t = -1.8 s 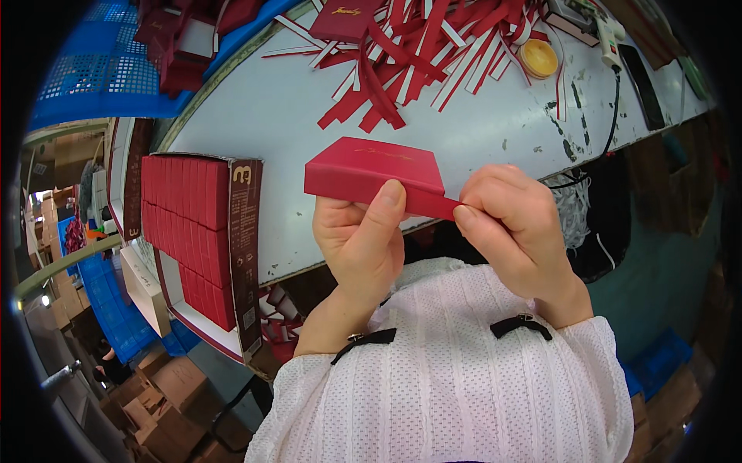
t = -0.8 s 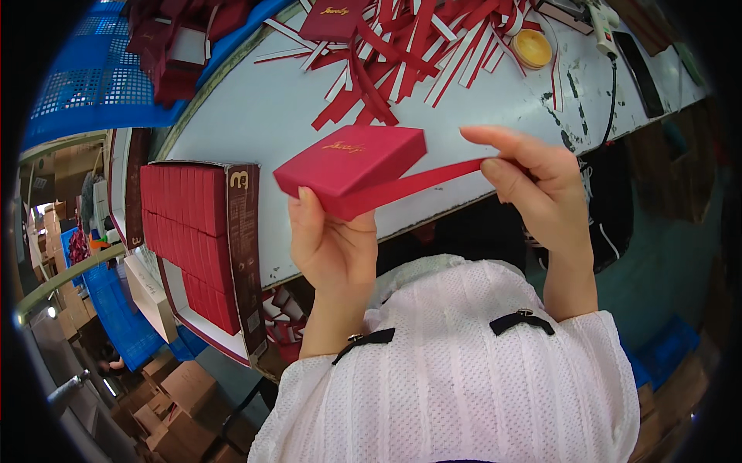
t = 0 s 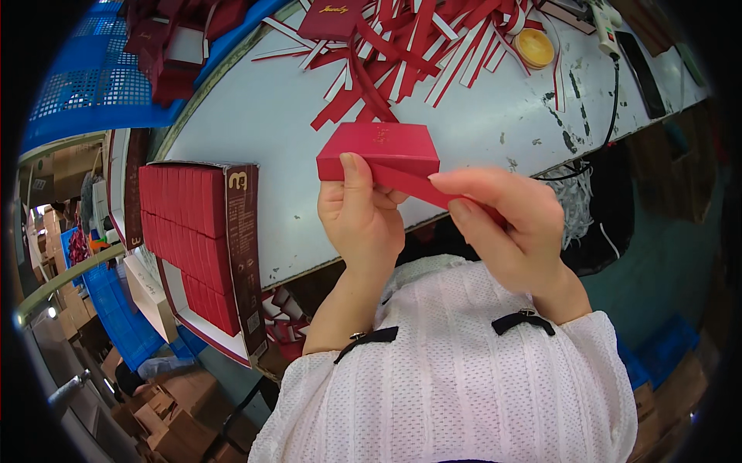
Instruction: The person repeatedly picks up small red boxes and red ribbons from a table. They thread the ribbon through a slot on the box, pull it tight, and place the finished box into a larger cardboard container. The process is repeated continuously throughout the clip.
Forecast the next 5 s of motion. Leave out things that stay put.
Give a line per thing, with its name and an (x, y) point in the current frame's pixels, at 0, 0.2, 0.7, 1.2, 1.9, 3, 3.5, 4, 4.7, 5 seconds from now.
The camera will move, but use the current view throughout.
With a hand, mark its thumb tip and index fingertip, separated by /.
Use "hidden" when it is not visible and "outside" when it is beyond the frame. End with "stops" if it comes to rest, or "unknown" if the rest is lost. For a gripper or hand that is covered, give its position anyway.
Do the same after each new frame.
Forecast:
red jewelry box lid: (378, 152) (370, 156) (373, 159) (361, 161) (373, 166) (390, 189) (439, 184) (412, 184) (200, 291) hidden
red ribbon strip: (420, 189) (416, 181) (416, 169) (401, 182) (400, 188) hidden hidden hidden hidden hidden
red ribbon strip: hidden hidden hidden hidden hidden hidden hidden hidden (318, 135) (276, 226)
left hand: (343, 159)/(369, 143) (330, 161)/(364, 144) (296, 168)/(332, 141) (326, 188)/(356, 149) (300, 179)/(326, 159) (341, 180)/(376, 157) (400, 228)/(390, 196) (411, 226)/(396, 218) (183, 284)/(192, 278) (192, 261)/(189, 253)
right hand: (459, 202)/(446, 177) (463, 187)/(450, 161) (478, 152)/(465, 136) (441, 182)/(430, 164) (461, 149)/(453, 129) (427, 192)/(423, 206) (375, 173)/(384, 190) (377, 88)/(349, 70) (317, 127)/(309, 117) (284, 235)/(281, 214)

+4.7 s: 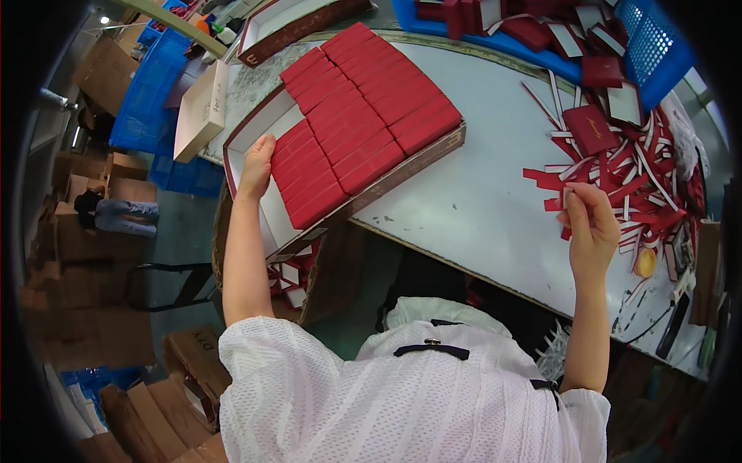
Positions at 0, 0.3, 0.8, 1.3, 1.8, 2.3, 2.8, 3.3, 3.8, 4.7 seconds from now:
red jewelry box lid: (590, 128) (590, 128) (590, 128) (590, 128) (590, 128) (590, 128) (590, 128) (578, 116) (593, 271) (576, 261)
red ribbon strip: (565, 199) (517, 219) (539, 207) (546, 256) (459, 289) (579, 331) (627, 380) (599, 406) (632, 306) (587, 310)
left hand: (272, 135)/(284, 139) (360, 138)/(366, 130) (540, 248)/(539, 256) (482, 214)/(496, 228) (442, 178)/(432, 202) (567, 258)/(551, 277) (626, 195)/(630, 192) (578, 143)/(567, 93) (569, 310)/(569, 223) (573, 250)/(589, 249)
right hand: (571, 196)/(572, 187) (520, 231)/(527, 217) (559, 254)/(562, 241) (619, 334)/(619, 323) (598, 369)/(609, 373) (619, 381)/(632, 382) (639, 430)/(632, 429) (618, 389)/(606, 396) (607, 295)/(626, 301) (582, 315)/(581, 331)

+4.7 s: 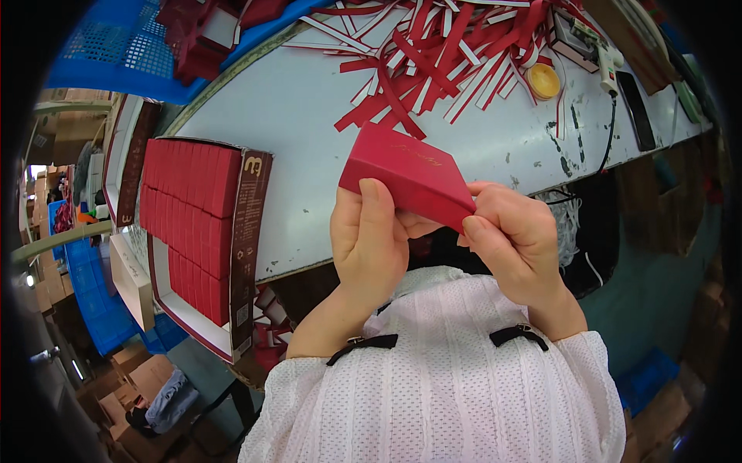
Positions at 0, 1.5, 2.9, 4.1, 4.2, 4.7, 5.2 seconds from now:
red jewelry box lid: (406, 176) (369, 165) (396, 153) (421, 191) (430, 205) (423, 194) (404, 224)
red ribbon strip: (461, 216) (412, 188) (428, 185) (456, 199) hidden hidden hidden
left hand: (365, 182)/(400, 153) (297, 180)/(307, 160) (345, 160)/(377, 142) (384, 172)/(427, 156) (396, 179)/(436, 166) (361, 183)/(383, 155) (405, 224)/(391, 200)
right hand: (467, 222)/(485, 238) (486, 183)/(477, 169) (463, 187)/(458, 165) (468, 195)/(479, 151) (486, 166)/(517, 119) (447, 200)/(439, 202) (450, 92)/(454, 83)

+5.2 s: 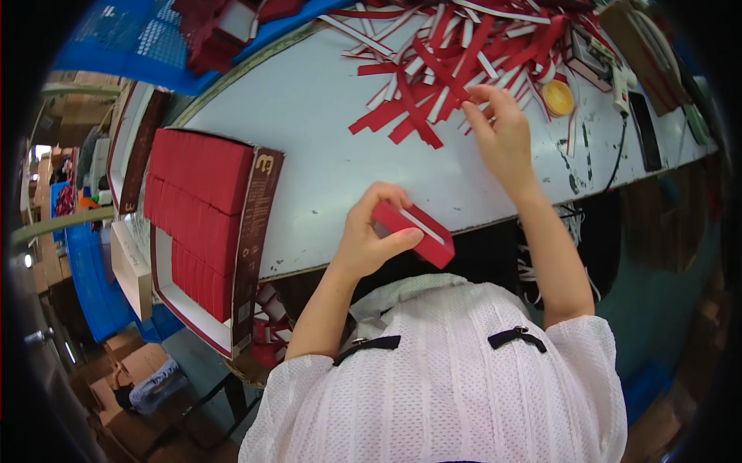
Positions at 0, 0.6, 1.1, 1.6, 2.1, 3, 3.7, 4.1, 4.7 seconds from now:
red jewelry box lid: (415, 233) (157, 268) hidden hidden hidden hidden hidden hidden hidden
red jewelry box lid: hidden hidden hidden hidden hidden hidden hidden (227, 18) (264, 51)
red ribbon strip: hidden (422, 101) (404, 180) (446, 181) (483, 186) (468, 215) (465, 241) (621, 302) (592, 241)
left hand: (415, 232)/(403, 208) (145, 294)/(148, 287) (156, 241)/(157, 236) (395, 202)/(414, 209) (430, 225)/(433, 230) (406, 234)/(420, 216) (453, 258)/(481, 245) (278, 53)/(268, 22) (257, 74)/(252, 69)
right hand: (469, 105)/(473, 96) (449, 145)/(470, 155) (482, 175)/(434, 209) (431, 209)/(426, 199) (452, 234)/(456, 225) (577, 213)/(570, 203) (501, 260)/(528, 210) (697, 282)/(678, 288) (644, 227)/(628, 242)

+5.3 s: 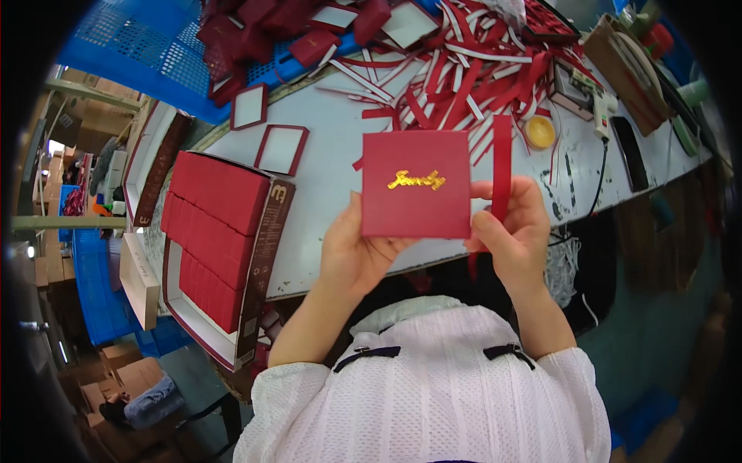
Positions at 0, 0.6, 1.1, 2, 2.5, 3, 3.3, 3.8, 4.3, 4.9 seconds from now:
red jewelry box lid: (416, 184) (416, 204) (417, 209) (426, 216) (421, 222) (413, 195) (433, 204) (416, 192) (429, 204) (429, 212)
red ribbon strip: (501, 185) (453, 254) (452, 256) (444, 232) (439, 236) (443, 223) (441, 224) (447, 218) (435, 225) (435, 227)
left hand: (350, 191)/(396, 182) (377, 206)/(406, 185) (410, 232)/(409, 199) (344, 211)/(366, 199) (337, 209)/(359, 202) (361, 196)/(386, 178) (356, 201)/(387, 189) (379, 194)/(402, 176) (353, 202)/(383, 193) (353, 209)/(381, 202)
right hand: (479, 206)/(491, 192) (465, 255)/(478, 264) (464, 262)/(481, 271) (488, 223)/(482, 205) (484, 228)/(476, 208) (495, 225)/(490, 205) (486, 211)/(482, 196) (476, 226)/(474, 208) (487, 210)/(482, 192) (490, 216)/(490, 204)

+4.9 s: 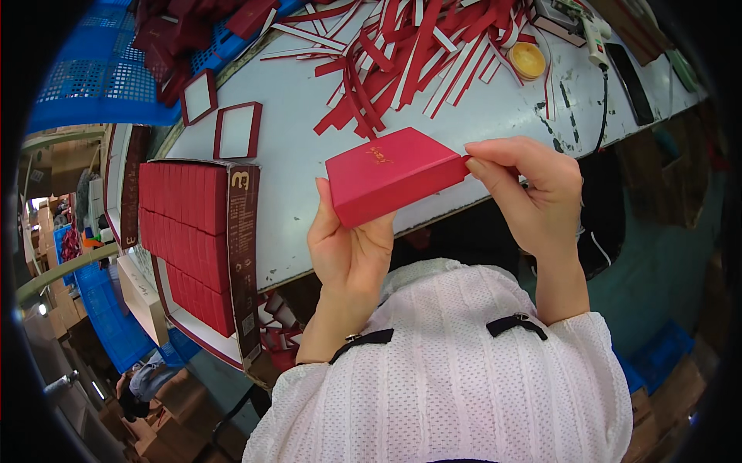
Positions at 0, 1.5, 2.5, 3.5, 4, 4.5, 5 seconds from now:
red jewelry box lid: (395, 175) (394, 204) (169, 284) hidden hidden hidden hidden
red ribbon strip: hidden hidden (395, 73) (340, 159) (398, 175) (254, 289) (494, 257)
left hand: (313, 184)/(340, 170) (327, 214)/(339, 169) (156, 303)/(159, 295) (363, 189)/(378, 189) (366, 189)/(377, 187) (191, 317)/(186, 313) (333, 139)/(297, 109)
right hand: (480, 165)/(476, 150) (418, 198)/(422, 226) (390, 127)/(394, 122) (383, 189)/(376, 173) (496, 148)/(491, 145) (605, 191)/(612, 183) (553, 247)/(548, 239)

